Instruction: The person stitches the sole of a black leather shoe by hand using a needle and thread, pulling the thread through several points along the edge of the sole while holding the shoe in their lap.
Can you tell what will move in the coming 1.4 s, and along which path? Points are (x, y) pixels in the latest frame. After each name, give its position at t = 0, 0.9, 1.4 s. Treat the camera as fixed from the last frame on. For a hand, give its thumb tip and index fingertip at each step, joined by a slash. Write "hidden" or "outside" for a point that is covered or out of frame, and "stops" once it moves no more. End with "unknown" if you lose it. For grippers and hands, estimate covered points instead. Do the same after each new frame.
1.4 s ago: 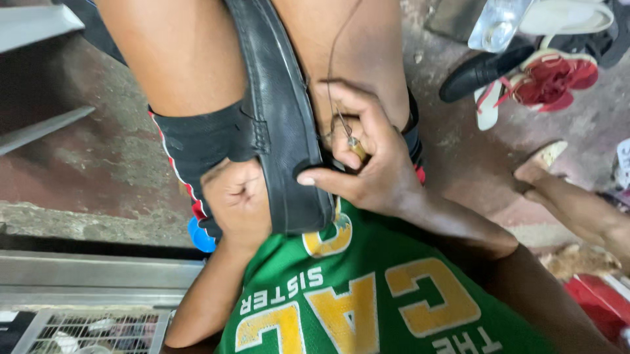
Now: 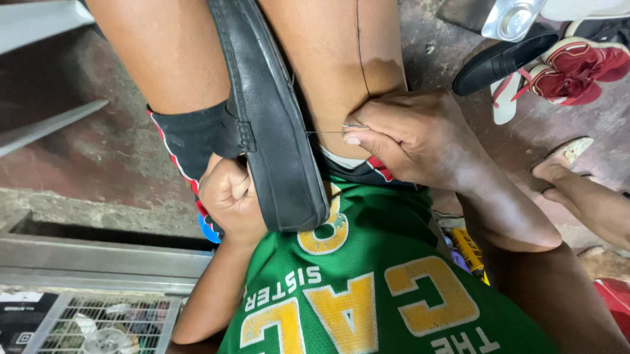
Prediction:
stitching awl with yellowish handle: (358, 128) (334, 140) (391, 137)
dark sewing thread: (362, 67) (318, 116) hidden
left hand: (262, 150)/(238, 190) (288, 163)/(277, 168) (266, 169)/(263, 174)
right hand: (349, 137)/(359, 134) (342, 119)/(349, 137) (389, 98)/(381, 118)

